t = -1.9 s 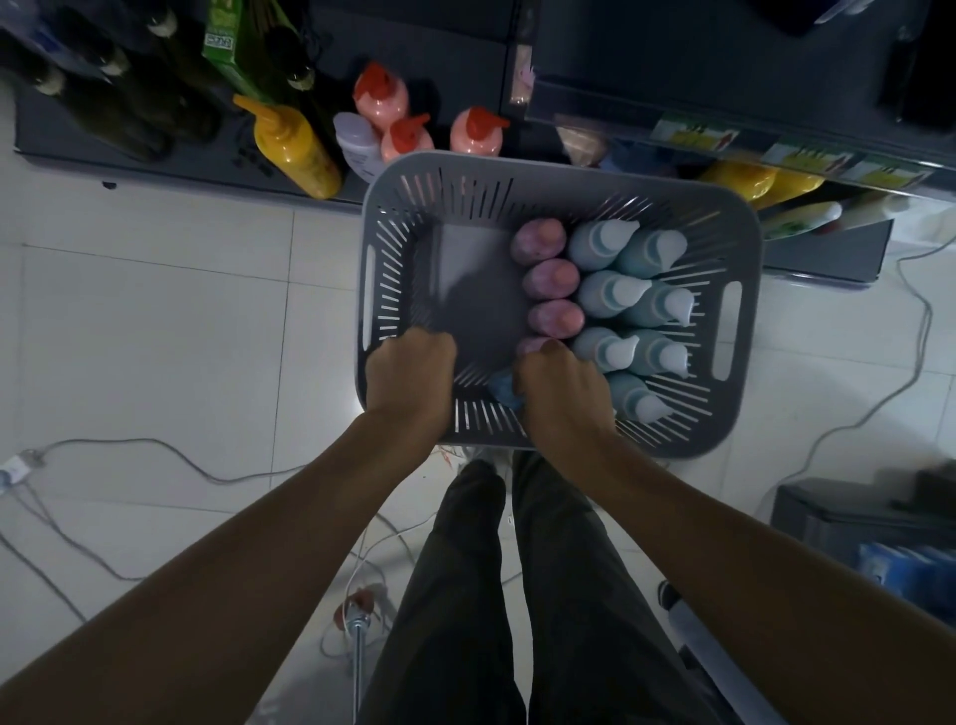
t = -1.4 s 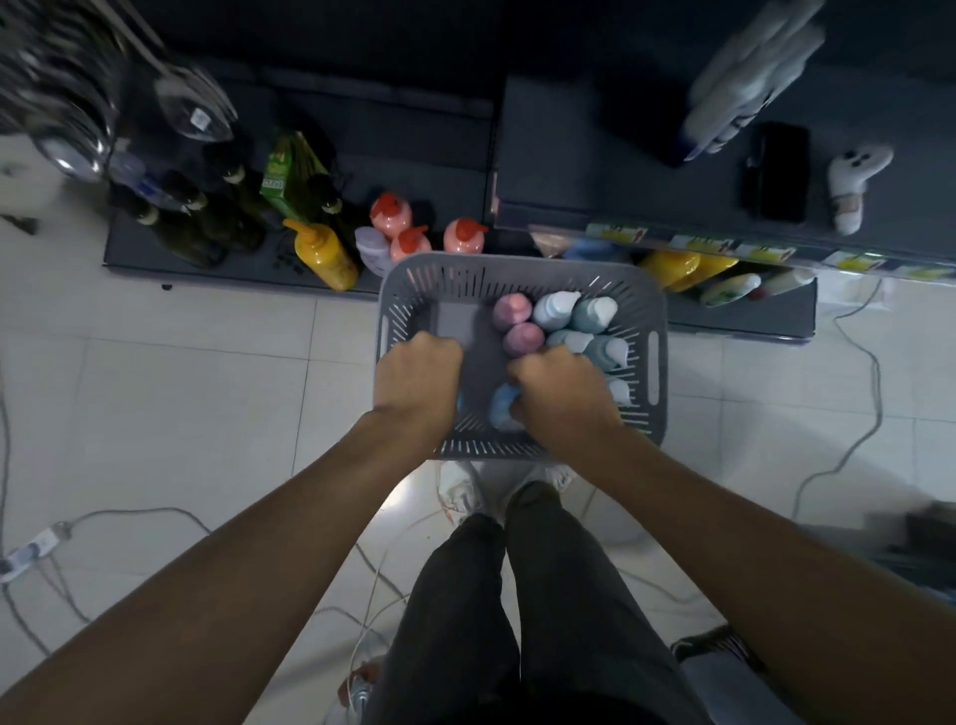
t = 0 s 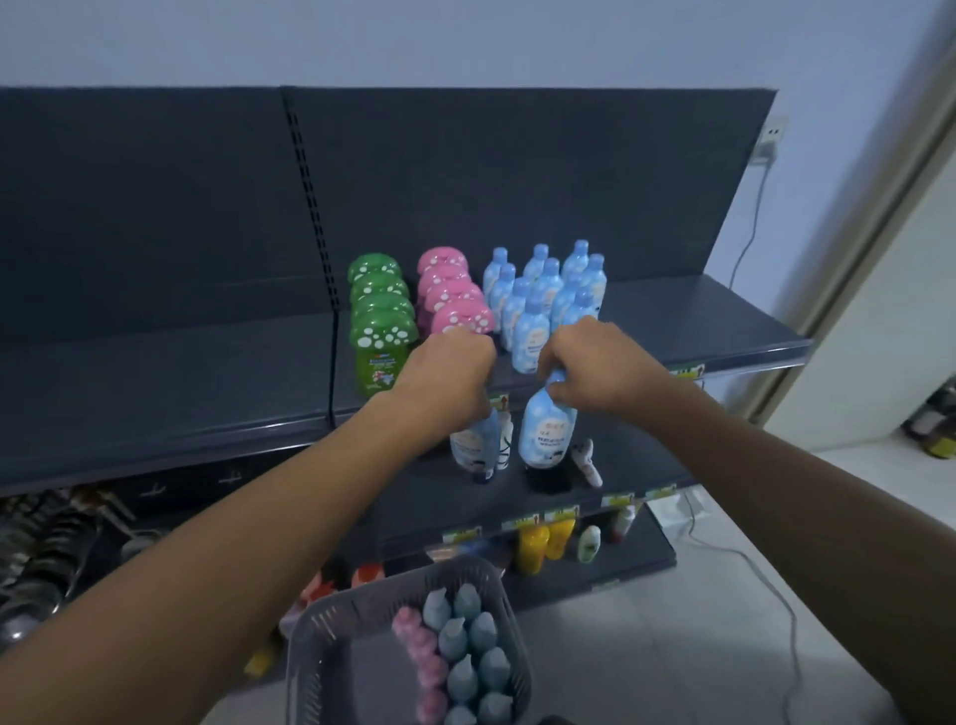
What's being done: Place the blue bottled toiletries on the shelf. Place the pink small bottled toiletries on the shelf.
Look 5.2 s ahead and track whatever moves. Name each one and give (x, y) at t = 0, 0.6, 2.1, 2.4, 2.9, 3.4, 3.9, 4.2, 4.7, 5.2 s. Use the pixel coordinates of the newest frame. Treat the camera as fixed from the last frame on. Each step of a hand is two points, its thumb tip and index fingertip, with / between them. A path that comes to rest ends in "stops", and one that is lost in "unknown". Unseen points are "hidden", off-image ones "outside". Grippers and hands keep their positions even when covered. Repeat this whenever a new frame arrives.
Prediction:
small blue bottle: (476, 441) (608, 370) (625, 325) stops
small blue bottle: (547, 426) (649, 337) (617, 294) (620, 292) (608, 290) stops
left hand: (476, 394)/(480, 376) (608, 323)/(602, 321) (636, 289)/(627, 281) (639, 289)/(628, 282) (595, 260)/(586, 258) (479, 322)/(468, 321) (377, 487)/(369, 481) (370, 592)/(369, 584) (386, 613)/(393, 597) (399, 613)/(403, 601)
right hand: (561, 383)/(545, 376) (664, 296)/(645, 296) (617, 278)/(615, 265) (619, 277)/(615, 266) (616, 259)/(609, 253) (522, 309)/(517, 307) (430, 473)/(429, 466) (427, 565)/(421, 557) (420, 630)/(414, 623) (419, 648)/(411, 631)

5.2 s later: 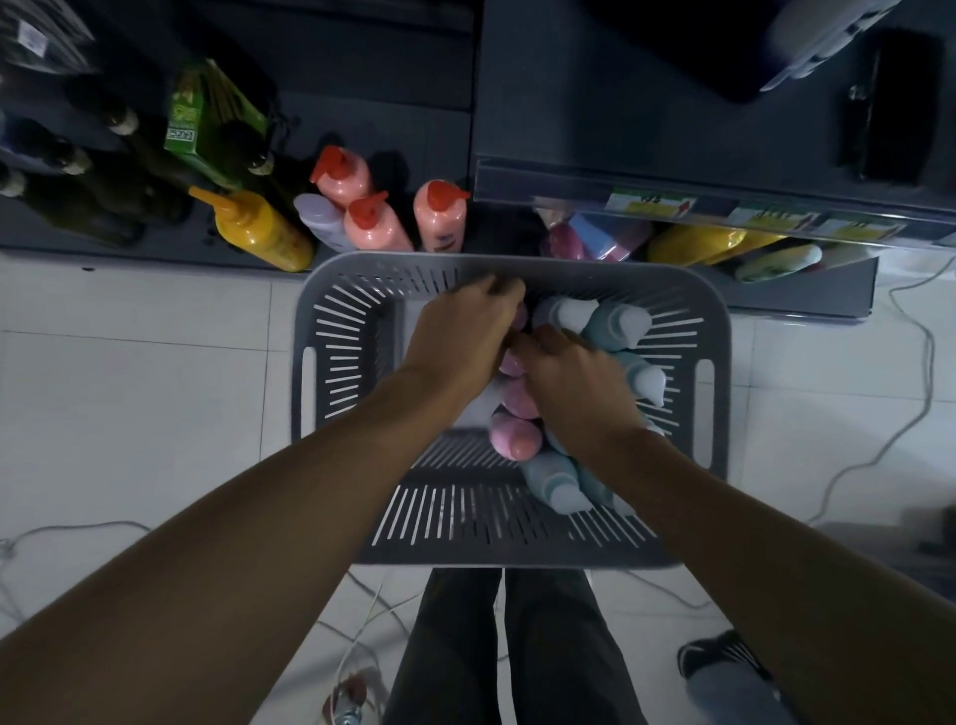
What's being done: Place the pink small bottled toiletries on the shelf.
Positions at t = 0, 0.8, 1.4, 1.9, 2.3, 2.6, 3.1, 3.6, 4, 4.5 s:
small pink bottle: (517, 315) (475, 317) (627, 215) hidden hidden hidden hidden hidden hidden hidden
small pink bottle: (512, 362) (511, 351) (920, 275) hidden hidden hidden hidden hidden hidden hidden
left hand: (503, 318)/(513, 297) (467, 315)/(467, 317) (737, 32)/outside unknown
right hand: (525, 380)/(515, 347) (538, 344)/(540, 337) outside unknown

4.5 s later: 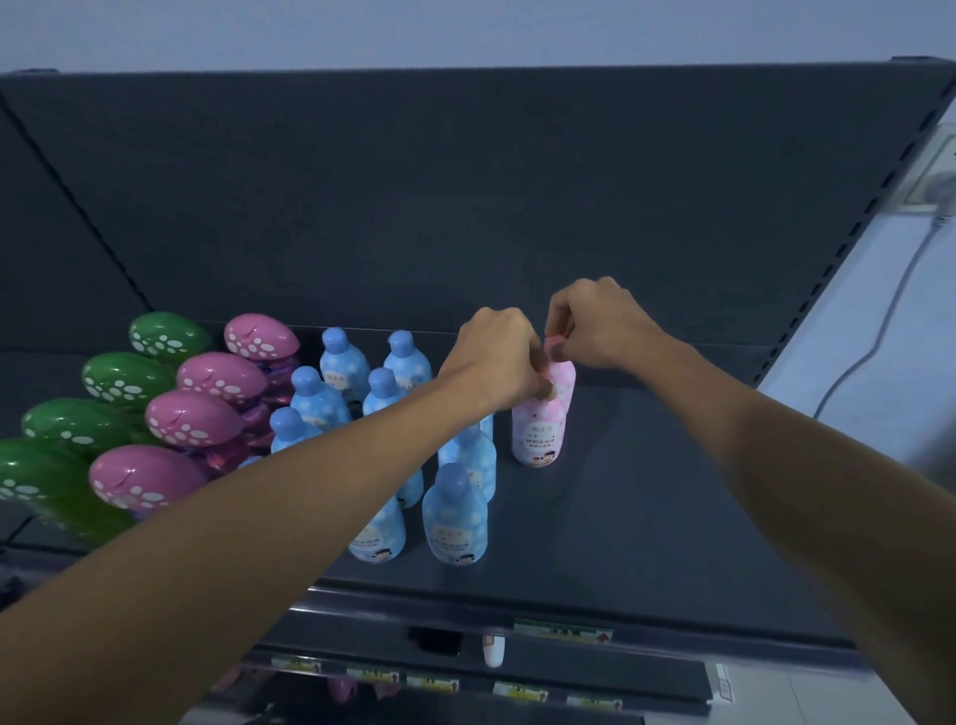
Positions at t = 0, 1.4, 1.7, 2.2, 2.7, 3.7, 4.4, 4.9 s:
small pink bottle: (559, 380) (540, 372) stops
left hand: (554, 389)/(545, 370) (453, 358)/(446, 355) (310, 385)/(314, 374) outside/(22, 556) outside outside outside outside
right hand: (556, 356)/(554, 345) (523, 341)/(508, 328) (412, 362)/(400, 349) (98, 576)/(115, 550) outside/(84, 721) outside outside outside

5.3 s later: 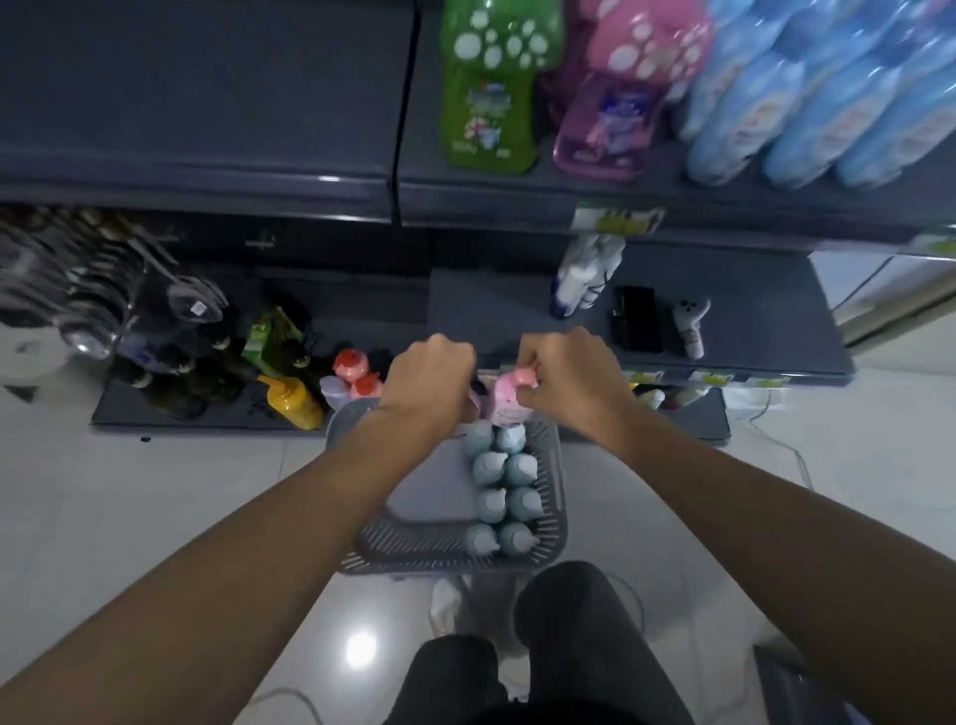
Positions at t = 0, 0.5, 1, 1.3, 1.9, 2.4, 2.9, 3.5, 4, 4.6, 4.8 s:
small pink bottle: (512, 396) (664, 324) (910, 245) outside outside outside outside outside outside outside outside
small pink bottle: (471, 404) (578, 334) (795, 256) outside outside outside outside outside outside outside outside
left hand: (464, 400)/(459, 375) (609, 305)/(597, 265) (861, 198)/(846, 163) outside outside outside outside outside outside outside (853, 26)/(814, 21)
right hand: (524, 384)/(526, 371) (689, 301)/(704, 273) outside outside outside outside outside outside outside outside (931, 42)/(930, 24)

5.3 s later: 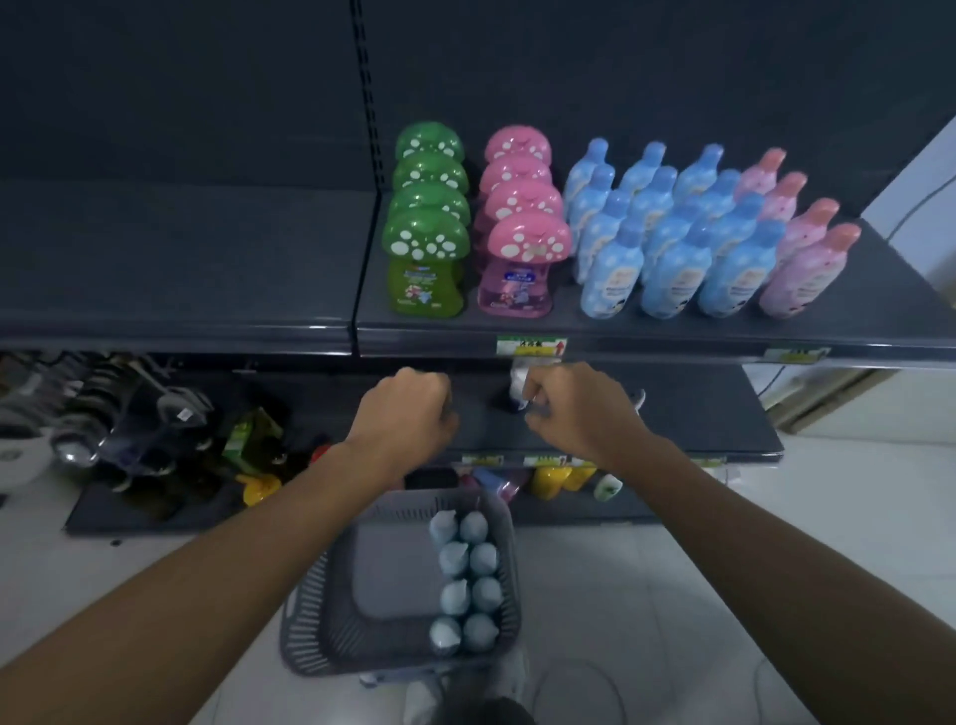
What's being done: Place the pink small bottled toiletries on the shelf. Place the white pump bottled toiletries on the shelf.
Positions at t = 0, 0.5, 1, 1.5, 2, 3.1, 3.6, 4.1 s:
pale blue-white pump bottle: (444, 526) (444, 526) (444, 526) (449, 521) (448, 516) (520, 444) (626, 434) (736, 423)
pale blue-white pump bottle: (474, 526) (474, 526) (474, 526) (465, 528) (464, 521) (574, 444) (703, 442) (834, 428)
left hand: (454, 413)/(442, 405) (439, 511)/(433, 504) (444, 523)/(441, 509) (441, 522)/(439, 515) (438, 517)/(437, 503) (542, 411)/(526, 381) (661, 397)/(651, 358) (787, 388)/(786, 343)
right hand: (533, 412)/(530, 398) (499, 501)/(495, 491) (474, 523)/(471, 511) (472, 520)/(471, 514) (475, 514)/(472, 503) (581, 415)/(591, 394) (722, 395)/(735, 375) (882, 360)/(901, 346)

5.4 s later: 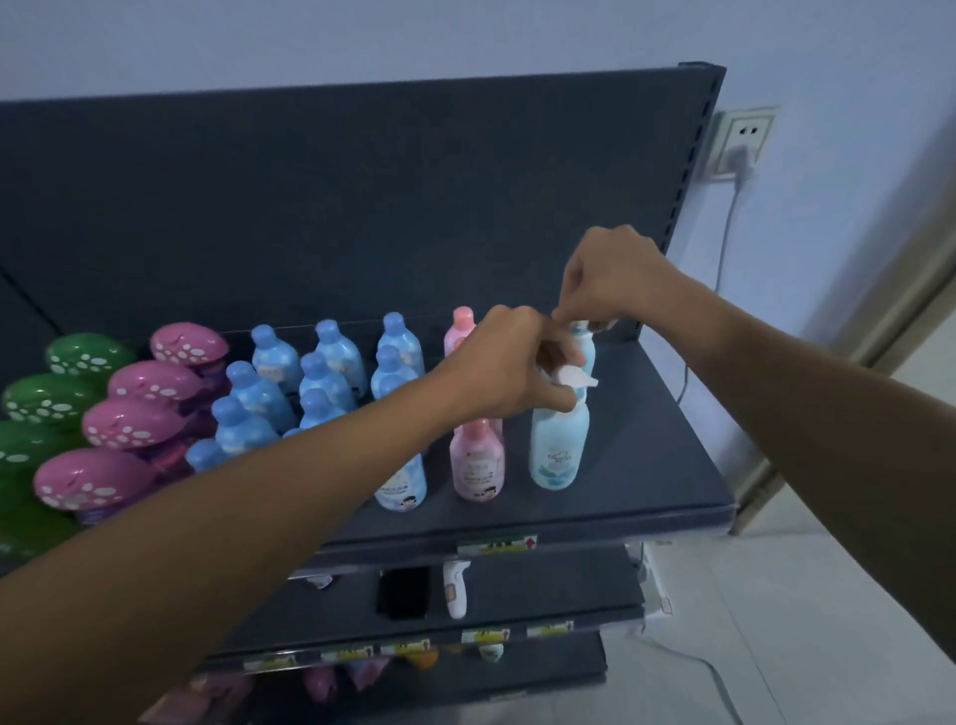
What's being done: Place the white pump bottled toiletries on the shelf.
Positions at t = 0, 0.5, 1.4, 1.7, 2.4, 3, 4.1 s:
pale blue-white pump bottle: (559, 437) (546, 385) (542, 368) (541, 368) (531, 363) (531, 363) hidden
pale blue-white pump bottle: (578, 350) (554, 322) (521, 352) (522, 354) (523, 332) (523, 332) hidden
left hand: (572, 396)/(576, 366) (559, 344)/(557, 321) (554, 331)/(550, 312) (558, 328)/(551, 310) (448, 303)/(450, 306) (166, 413)/(179, 405) outside
right hand: (562, 313)/(570, 314) (563, 284)/(549, 286) (548, 282)/(534, 291) (537, 296)/(534, 291) (488, 292)/(498, 275) (230, 404)/(242, 376) outside

